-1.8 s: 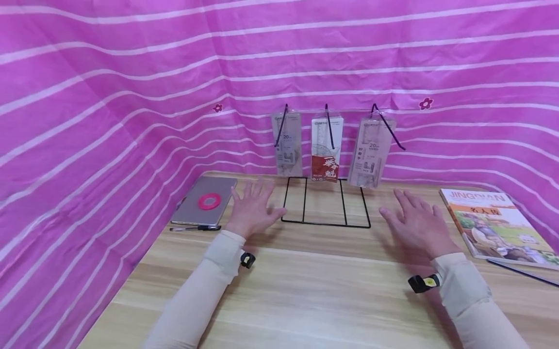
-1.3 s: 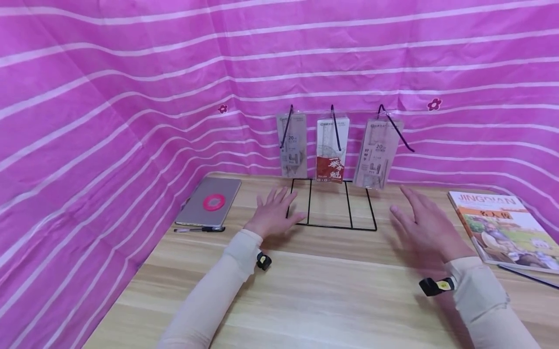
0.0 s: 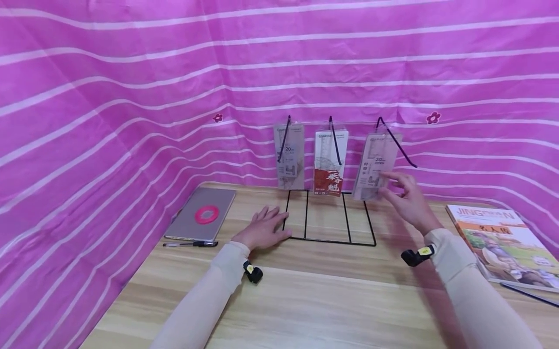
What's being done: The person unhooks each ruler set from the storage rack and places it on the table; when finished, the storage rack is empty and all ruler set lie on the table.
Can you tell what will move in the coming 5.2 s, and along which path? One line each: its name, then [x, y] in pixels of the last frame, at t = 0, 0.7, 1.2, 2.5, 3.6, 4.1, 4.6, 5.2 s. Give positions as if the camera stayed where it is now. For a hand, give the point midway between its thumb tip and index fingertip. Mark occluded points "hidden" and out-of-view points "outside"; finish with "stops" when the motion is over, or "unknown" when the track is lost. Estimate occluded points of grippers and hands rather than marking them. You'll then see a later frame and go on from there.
pink ruler set packet: [376, 167] [377, 174] [388, 185] [454, 238] [449, 243] [449, 243] [441, 245] [441, 245]
right hand: [380, 181] [385, 179] [399, 186] [466, 234] [450, 234] [451, 241] [444, 236] [391, 221]

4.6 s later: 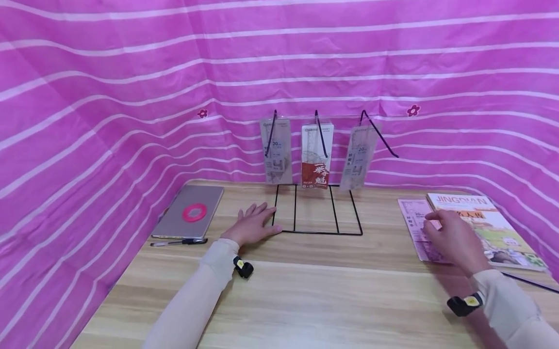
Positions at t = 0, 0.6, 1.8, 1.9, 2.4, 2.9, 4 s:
lavender ruler set packet: [358, 158] [358, 158] [356, 165] [357, 167] [364, 179] [385, 199] [419, 229]
right hand: [425, 223] [376, 211] [362, 173] [364, 173] [376, 179] [397, 195] [433, 222]

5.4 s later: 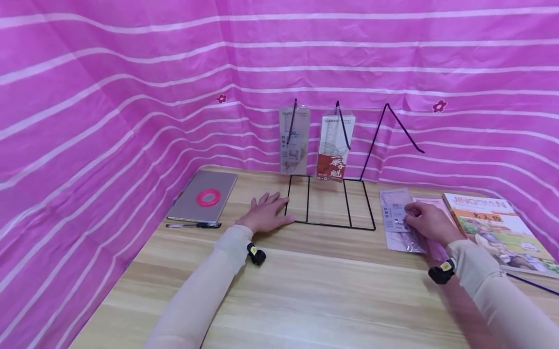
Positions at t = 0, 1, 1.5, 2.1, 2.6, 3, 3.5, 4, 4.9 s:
red and white ruler set packet: [335, 148] [335, 148] [335, 148] [334, 148] [334, 152] [340, 158] [355, 178] [371, 205] [424, 271]
right hand: [405, 214] [402, 207] [362, 180] [340, 161] [338, 160] [346, 158] [364, 175] [383, 202] [438, 260]

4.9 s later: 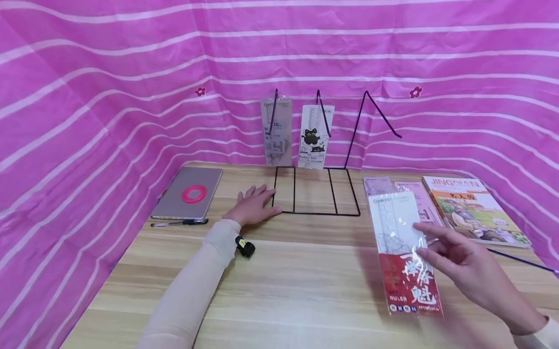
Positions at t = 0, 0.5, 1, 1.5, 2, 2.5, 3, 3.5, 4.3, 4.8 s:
red and white ruler set packet: [404, 252] [406, 280] [404, 282] [406, 284] [405, 293] stops
white ruler set packet with black cats: [315, 137] [315, 137] [315, 137] [315, 137] [315, 137] [315, 137] [315, 137] [315, 137] [319, 144] [338, 158]
right hand: [417, 241] [414, 266] [412, 273] [416, 268] [406, 240] [370, 182] [339, 163] [320, 153] [326, 142] [348, 149]

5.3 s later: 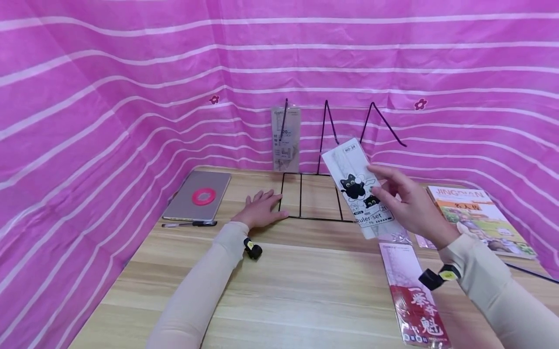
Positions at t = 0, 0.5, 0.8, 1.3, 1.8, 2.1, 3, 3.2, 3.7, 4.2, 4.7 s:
white ruler set packet with black cats: [360, 188] [374, 216] [380, 240] [373, 257] [366, 264] [365, 265] stops
right hand: [369, 179] [384, 203] [385, 222] [375, 243] [370, 254] [368, 257] [388, 229] [384, 223] [361, 209] [358, 212] [356, 212]

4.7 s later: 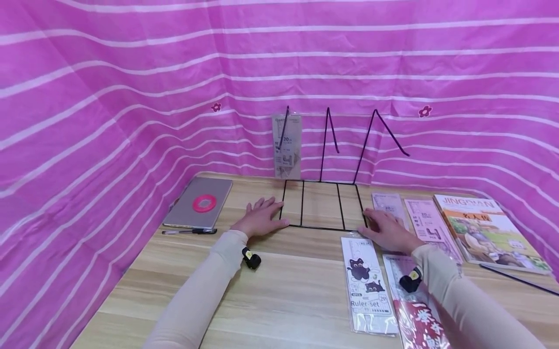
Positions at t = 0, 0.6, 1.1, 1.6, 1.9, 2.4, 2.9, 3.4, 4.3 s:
pale translucent ruler set packet: [287, 147] [287, 147] [287, 147] [288, 148] [290, 152] [290, 160] [289, 176] [280, 191] [295, 234]

